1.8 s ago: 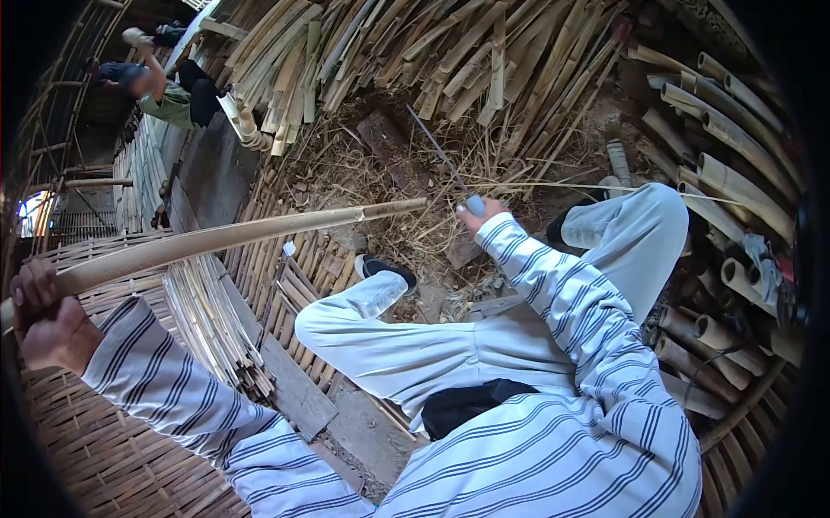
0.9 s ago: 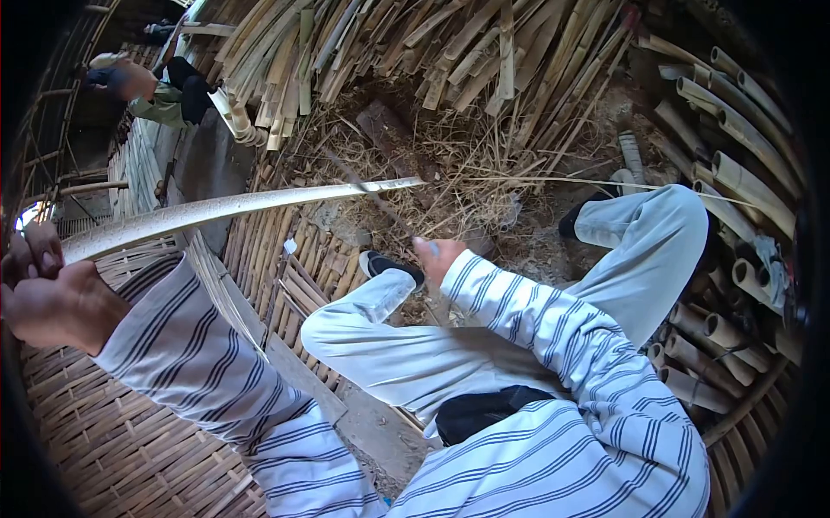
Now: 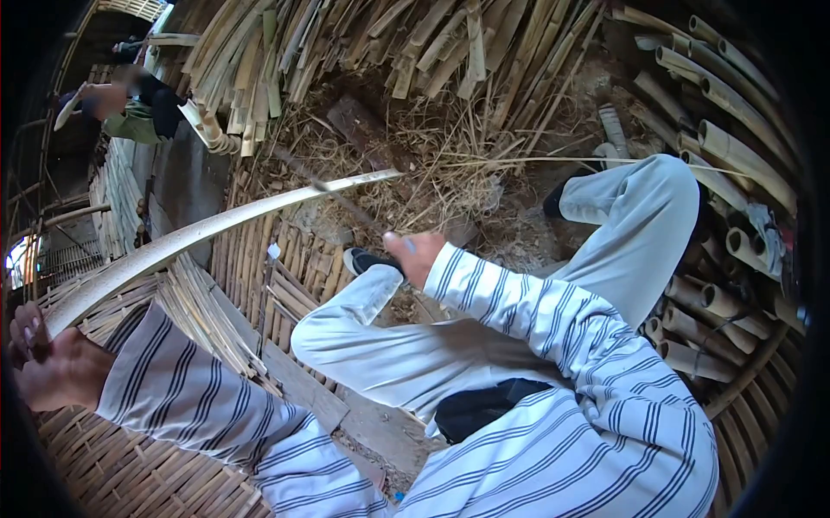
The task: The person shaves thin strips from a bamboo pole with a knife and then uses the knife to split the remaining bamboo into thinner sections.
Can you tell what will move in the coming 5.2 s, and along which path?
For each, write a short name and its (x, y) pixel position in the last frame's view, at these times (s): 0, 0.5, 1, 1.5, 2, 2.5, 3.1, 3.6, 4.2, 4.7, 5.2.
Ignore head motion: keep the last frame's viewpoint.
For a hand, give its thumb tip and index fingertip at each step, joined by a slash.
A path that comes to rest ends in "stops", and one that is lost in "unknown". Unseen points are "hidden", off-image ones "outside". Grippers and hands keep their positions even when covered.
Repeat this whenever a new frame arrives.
long split bamboo slat: (201, 229) (207, 220) (208, 223) (200, 227) (211, 218) (196, 231) (196, 251) (227, 252) (216, 206) (206, 211) (201, 226)
long knife with grey handle: (345, 203) (308, 220) (307, 212) (321, 206) (353, 202) (384, 229) (350, 186) (383, 227) (405, 196) (408, 195) (435, 208)
right hand: (389, 235)/(407, 257) (373, 265)/(391, 269) (390, 266)/(394, 259) (399, 265)/(403, 255) (406, 256)/(413, 249) (416, 271)/(429, 260) (403, 250)/(414, 238) (411, 249)/(424, 251) (409, 237)/(424, 243) (424, 234)/(436, 245) (430, 228)/(447, 239)

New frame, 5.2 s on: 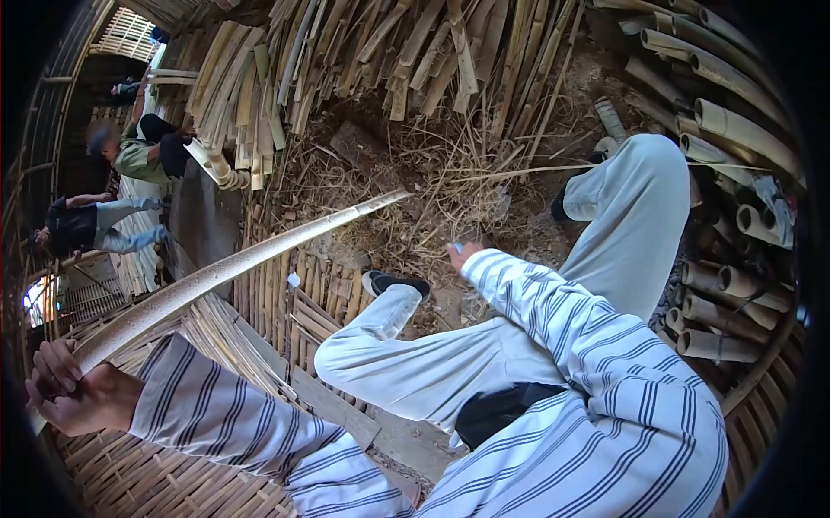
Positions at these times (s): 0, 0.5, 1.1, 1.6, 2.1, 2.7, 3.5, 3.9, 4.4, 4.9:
long split bamboo slat: (218, 272) (200, 275) (213, 281) (200, 282) (165, 354) (213, 301) (500, 77) (496, 75) (517, 63) (388, 31)
long knife with grey handle: (444, 227) (419, 250) (393, 236) (431, 222) (429, 201) (482, 96) (552, 58) (562, 41) (569, 41) (450, 93)
left hand: (36, 372)/(56, 396) (39, 356)/(54, 372) (45, 390)/(63, 397) (35, 382)/(53, 391) (64, 410)/(88, 419) (190, 497)/(200, 492) (327, 277)/(343, 263) (320, 234)/(317, 248) (300, 177)/(265, 188) unknown
right hand: (441, 247)/(458, 255) (431, 276)/(443, 289) (415, 263)/(430, 263) (438, 244)/(459, 251) (432, 245)/(453, 244) (431, 196)/(450, 191) (507, 46)/(498, 53) (507, 34)/(503, 41) (502, 44)/(501, 50) (430, 169)/(431, 139)

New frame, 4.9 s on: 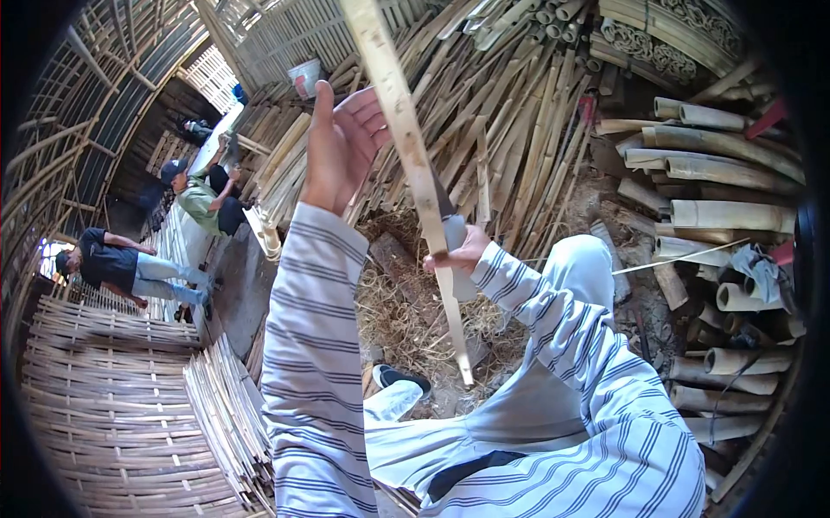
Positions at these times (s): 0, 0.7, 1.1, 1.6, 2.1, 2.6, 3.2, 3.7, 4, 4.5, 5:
long split bamboo slat: (418, 175) (292, 266) (261, 323) (255, 318) (252, 305) (265, 288) (276, 282) (277, 293) (276, 292) (279, 287) (304, 299)
long knife with grey handle: (449, 218) (407, 240) (444, 206) (464, 212) (472, 221) (410, 291) (410, 308) (399, 320) (418, 317) (429, 316) (410, 316)
left hand: (323, 85)/(392, 90) (172, 230)/(227, 208) (101, 318)/(143, 289) (89, 340)/(127, 296) (94, 349)/(132, 297) (151, 305)/(196, 272) (151, 293)/(188, 266) (150, 309)/(185, 280) (152, 312)/(188, 283) (157, 313)/(201, 275) (169, 305)/(204, 288)
right hand: (429, 263)/(435, 246) (419, 283)/(433, 266) (440, 260)/(455, 249) (453, 249)/(466, 249) (461, 247)/(473, 254) (424, 323)/(438, 329) (430, 336)/(443, 343) (423, 345)/(437, 346) (433, 341)/(446, 347) (443, 344)/(459, 352) (432, 347)/(446, 353)

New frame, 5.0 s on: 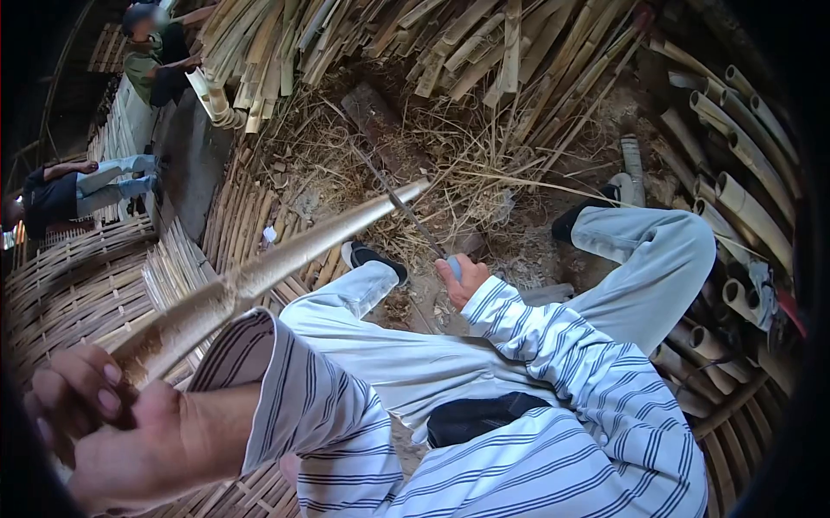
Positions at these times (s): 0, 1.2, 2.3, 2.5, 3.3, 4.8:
long split bamboo slat: (246, 282) (229, 277) (222, 229) (224, 227) (220, 253) (236, 306)
long knife with grey handle: (409, 214) (437, 227) (380, 228) (433, 224) (442, 214) (405, 215)
right hand: (439, 263)/(453, 268) (453, 259)/(466, 263) (424, 271)/(436, 266) (448, 260)/(462, 257) (453, 245)/(468, 255) (421, 244)/(435, 248)

